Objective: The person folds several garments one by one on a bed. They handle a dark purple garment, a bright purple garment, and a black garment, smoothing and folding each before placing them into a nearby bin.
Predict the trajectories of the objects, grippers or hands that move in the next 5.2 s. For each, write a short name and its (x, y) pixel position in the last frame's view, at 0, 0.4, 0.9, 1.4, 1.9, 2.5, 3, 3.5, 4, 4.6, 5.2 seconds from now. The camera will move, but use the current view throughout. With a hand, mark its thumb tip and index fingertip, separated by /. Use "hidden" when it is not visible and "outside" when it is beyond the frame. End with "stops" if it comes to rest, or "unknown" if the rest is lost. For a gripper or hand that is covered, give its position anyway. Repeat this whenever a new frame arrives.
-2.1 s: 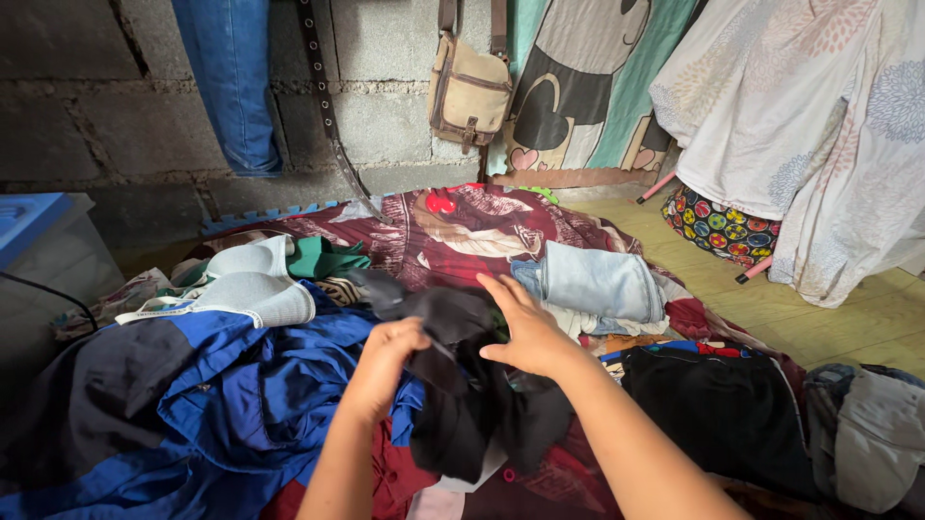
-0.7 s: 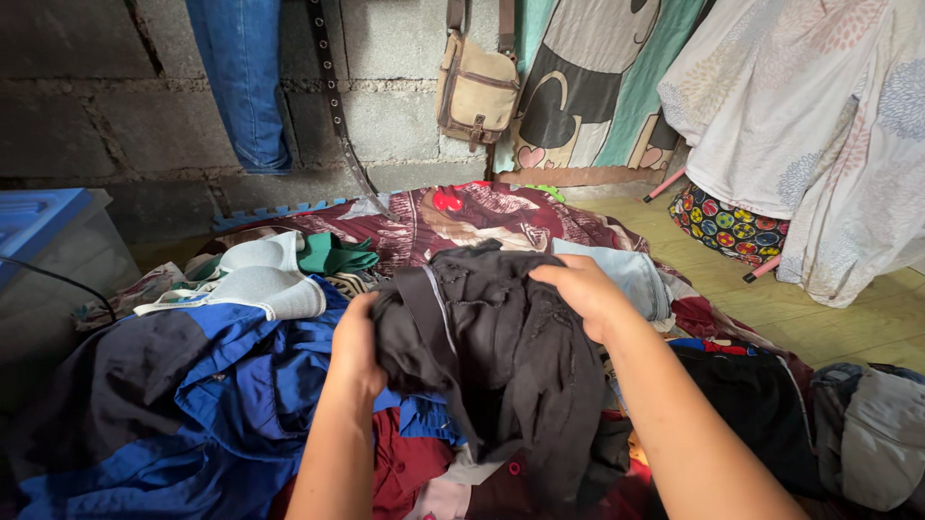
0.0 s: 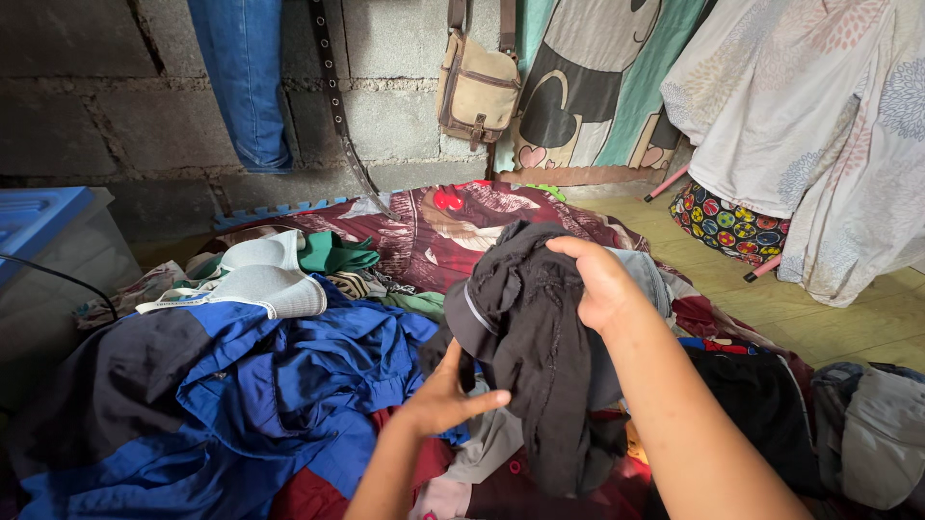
dark purple garment: (532, 332) (517, 352) (512, 385) (499, 385) (508, 392) (514, 400) (512, 355) (544, 358) (521, 374) (541, 372) (493, 347)
left hand: (503, 391)/(462, 326) (406, 306)/(408, 321) (435, 294)/(454, 303) (451, 277)/(447, 286) (463, 342)/(456, 340) (457, 301)/(471, 299) (437, 265)/(436, 277) (470, 278)/(481, 277) (491, 255)/(497, 265) (480, 278)/(487, 291) (368, 284)/(354, 287)
right hand: (551, 245)/(537, 247) (554, 265)/(544, 260) (529, 337)/(538, 301) (519, 337)/(511, 322) (509, 316)/(516, 315) (526, 351)/(521, 321) (560, 274)/(555, 272) (570, 261)/(572, 261) (519, 292)/(506, 285) (550, 282)/(539, 272) (617, 248)/(612, 260)

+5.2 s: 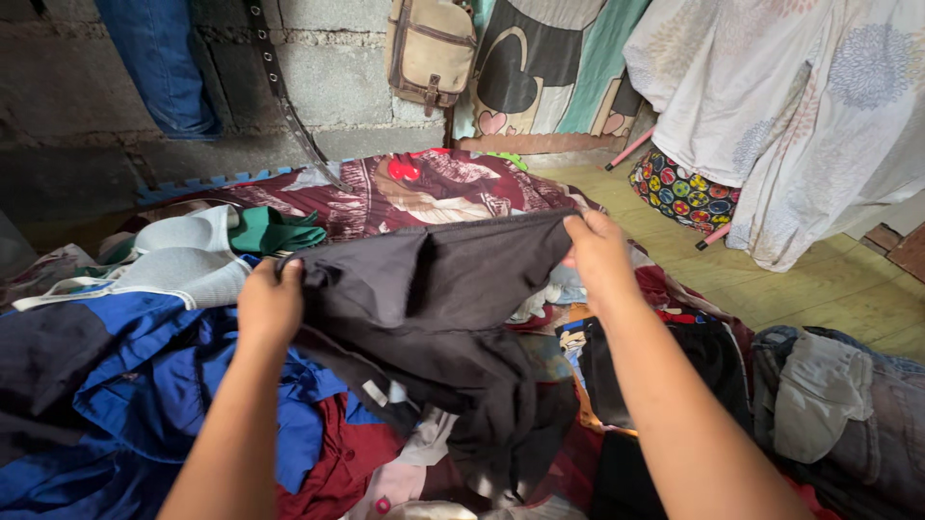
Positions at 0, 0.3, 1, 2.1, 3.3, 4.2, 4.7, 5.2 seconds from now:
dark purple garment: (441, 325) (460, 352) (450, 353) (455, 379) (484, 340) (454, 361) (436, 379) (442, 377)
left hand: (302, 261)/(288, 263) (411, 244)/(409, 268) (362, 235)/(382, 240) (464, 289)/(468, 268) (424, 297)/(408, 276) (414, 235)/(430, 260) (408, 242)/(426, 257) (418, 254)/(439, 262)
right hand: (569, 218)/(564, 230) (507, 234)/(508, 245) (453, 321)/(477, 273) (462, 285)/(447, 284) (495, 262)/(482, 258) (457, 251)/(454, 251) (444, 321)/(445, 311) (461, 311)/(458, 295)

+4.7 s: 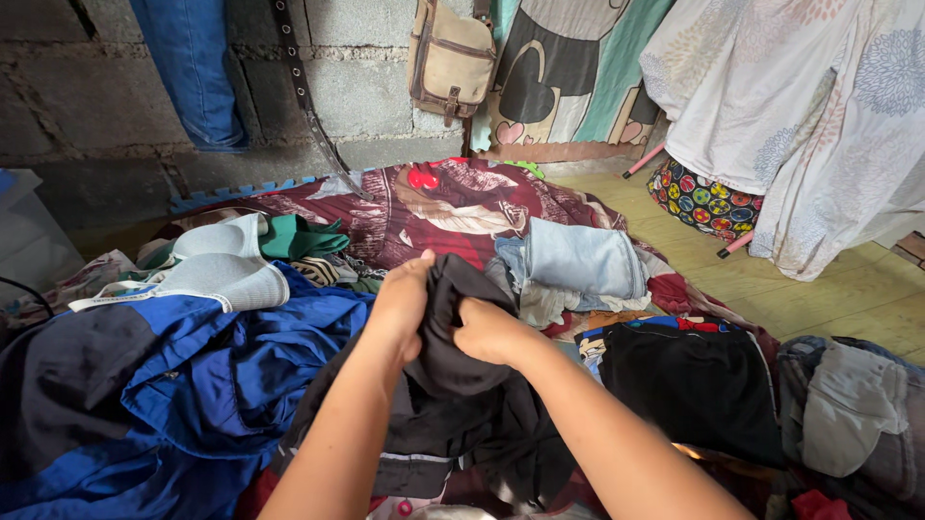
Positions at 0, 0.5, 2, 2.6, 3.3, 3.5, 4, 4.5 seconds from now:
dark purple garment: (451, 387) (457, 385) (425, 385) (440, 398) (429, 372) (438, 371) (450, 377) (438, 370)
left hand: (424, 253)/(440, 267) (433, 264)/(454, 272) (346, 243)/(362, 245) (473, 252)/(468, 264) (329, 298)/(323, 305) (368, 299)/(364, 292) (458, 266)/(450, 268) (342, 245)/(361, 250)
right hand: (458, 331)/(458, 320) (475, 320)/(471, 305) (471, 289)/(448, 281) (452, 313)/(434, 340) (558, 235)/(552, 238) (529, 236)/(521, 242) (474, 268)/(463, 276) (454, 285)/(478, 292)

